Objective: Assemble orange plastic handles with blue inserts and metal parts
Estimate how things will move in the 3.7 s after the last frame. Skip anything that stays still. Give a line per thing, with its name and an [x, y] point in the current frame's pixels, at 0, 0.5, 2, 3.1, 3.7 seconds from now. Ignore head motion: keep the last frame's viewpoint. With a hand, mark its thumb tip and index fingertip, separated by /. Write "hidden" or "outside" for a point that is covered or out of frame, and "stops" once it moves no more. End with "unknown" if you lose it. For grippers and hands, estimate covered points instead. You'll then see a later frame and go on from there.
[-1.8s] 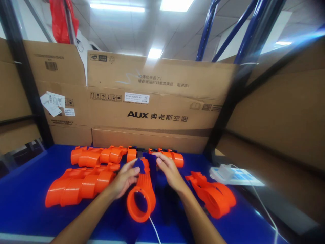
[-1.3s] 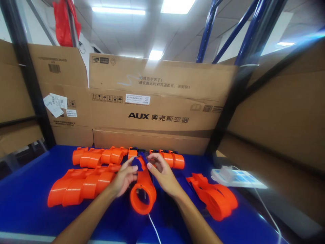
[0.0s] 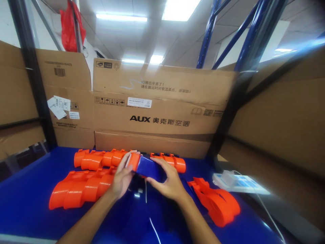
orange plastic ring handle: [141, 168] [133, 165] [193, 149] hidden [193, 167]
orange plastic ring handle: [117, 158] [117, 158] [117, 158] [122, 157] [148, 162]
blue plastic insert: [148, 168] [144, 170] [187, 141] hidden hidden
left hand: [132, 165]/[133, 153] [136, 165]/[130, 157] [136, 162]/[136, 153] [122, 160]/[121, 153] [146, 179]/[144, 171]
right hand: [148, 177]/[150, 158] [146, 181]/[147, 161] [192, 148]/[195, 153] unknown

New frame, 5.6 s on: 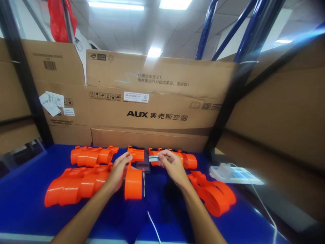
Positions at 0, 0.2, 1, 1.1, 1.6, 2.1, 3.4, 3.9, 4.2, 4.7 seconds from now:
orange plastic ring handle: [134, 178] [137, 183] [139, 182] [138, 182] [141, 188] [143, 182] [128, 174] [137, 184] [137, 187] [127, 175]
small metal blade: [154, 158] [154, 153] [154, 154] [154, 154] [150, 157] [147, 152] [133, 147] hidden hidden hidden
black plastic clip: hidden hidden hidden hidden hidden hidden hidden [143, 155] [143, 157] [127, 148]
left hand: [131, 156]/[132, 151] [135, 159]/[135, 153] [135, 159]/[135, 152] [135, 159]/[135, 152] [140, 162]/[141, 155] [138, 159]/[139, 153] [128, 151]/[129, 146] [137, 158]/[137, 153] [142, 162]/[141, 154] [129, 153]/[125, 152]
right hand: [159, 154]/[158, 157] [159, 153]/[157, 150] [158, 155]/[157, 155] [158, 156]/[157, 156] [153, 159]/[153, 161] [155, 156]/[152, 155] [142, 164]/[142, 165] [147, 161]/[145, 155] [147, 161]/[144, 155] [142, 175]/[142, 170]

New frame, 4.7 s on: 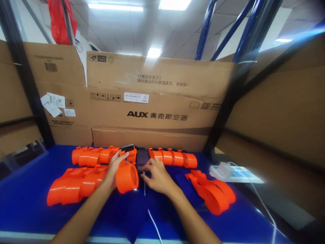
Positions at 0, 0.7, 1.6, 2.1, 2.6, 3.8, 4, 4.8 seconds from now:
orange plastic ring handle: [127, 174] [131, 177] [135, 186] [135, 185] [136, 185] [139, 194] [136, 190] [136, 197]
black plastic clip: [127, 148] [131, 150] [138, 157] [137, 156] [136, 155] hidden hidden hidden
blue plastic insert: hidden hidden [148, 159] [145, 157] [145, 156] [147, 164] [143, 164] [140, 165]
left hand: [130, 153]/[126, 151] [134, 156]/[132, 151] [140, 161]/[138, 155] [139, 159]/[137, 154] [139, 160]/[137, 155] [144, 168]/[144, 157] stops
right hand: [143, 174]/[143, 169] [143, 183]/[141, 177] [149, 160]/[147, 156] [145, 164]/[145, 159] [146, 164]/[145, 165] [148, 159]/[144, 154] [145, 163]/[145, 155] [145, 163]/[147, 158]

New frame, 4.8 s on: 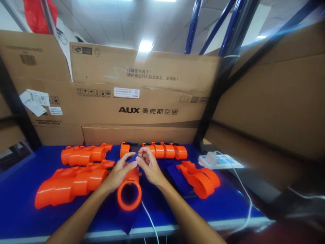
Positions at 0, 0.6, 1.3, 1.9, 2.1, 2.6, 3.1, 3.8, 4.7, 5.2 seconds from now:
orange plastic ring handle: [129, 190] [124, 181] [134, 187] [138, 178] [141, 176] [140, 167] [140, 167] [122, 156] [138, 160] [105, 136]
blue plastic insert: [133, 160] [117, 152] [129, 158] [127, 155] [128, 156] [134, 156] [134, 156] [138, 159] [147, 146] [112, 124]
left hand: [136, 162]/[137, 153] [122, 152]/[132, 151] [130, 160]/[135, 153] [128, 157]/[130, 150] [129, 158]/[131, 151] [133, 160]/[131, 150] [132, 158]/[130, 149] [131, 158]/[129, 147] [139, 172]/[136, 152] [107, 134]/[107, 133]
right hand: [137, 158]/[139, 153] [146, 180]/[148, 173] [144, 159]/[145, 158] [142, 154]/[137, 145] [144, 154]/[140, 145] [142, 160]/[139, 150] [142, 160]/[139, 150] [137, 169]/[137, 150] [153, 151]/[144, 144] [161, 146]/[148, 143]

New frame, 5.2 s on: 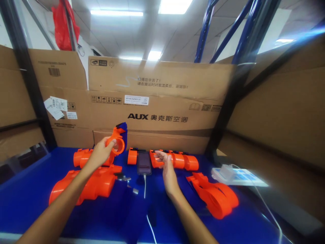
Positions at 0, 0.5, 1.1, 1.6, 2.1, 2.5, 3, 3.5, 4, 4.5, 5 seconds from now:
orange plastic ring handle: [116, 142] [122, 156] stops
orange plastic ring handle: [109, 160] [109, 160] [109, 158] [109, 140] [149, 180] [139, 169] [128, 169] [130, 175] [135, 182] [133, 186] [135, 188]
left hand: [116, 139]/[116, 138] [128, 151]/[122, 153] [106, 163]/[114, 151] [111, 151]/[116, 134] [151, 192]/[157, 161] [143, 154]/[142, 149] [135, 153]/[134, 150] [135, 154]/[134, 150] [140, 157]/[138, 152] [141, 159]/[142, 154] unknown
right hand: [170, 155]/[156, 151] [170, 156]/[155, 154] [170, 156]/[153, 156] [161, 156]/[152, 156] [159, 155]/[158, 161] [151, 162]/[147, 166] [140, 196]/[138, 190] [144, 180]/[141, 179] [159, 156]/[158, 154] [158, 157]/[156, 157] [158, 157]/[156, 158]

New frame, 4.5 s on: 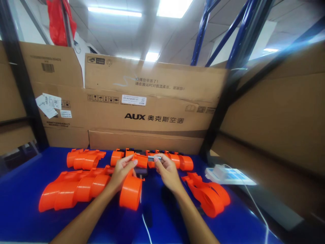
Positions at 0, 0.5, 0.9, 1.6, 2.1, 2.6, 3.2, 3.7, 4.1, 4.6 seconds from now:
orange plastic ring handle: [132, 187] [132, 188] [132, 189] [138, 184] [138, 184] [133, 179] [128, 174] [131, 178] [132, 178] [138, 182]
small metal blade: [154, 158] [154, 158] [153, 159] [149, 154] [141, 154] [137, 151] [131, 147] [134, 149] [134, 149] [138, 152]
black plastic clip: hidden hidden hidden hidden hidden hidden [146, 214] [146, 214] [148, 198] [151, 157]
right hand: [155, 157]/[153, 157] [155, 157]/[153, 158] [152, 159]/[150, 158] [158, 156]/[154, 155] [149, 161]/[144, 157] [141, 182]/[136, 177] [149, 211]/[145, 192] [150, 218]/[143, 199] [153, 202]/[152, 191] [154, 161]/[154, 157]

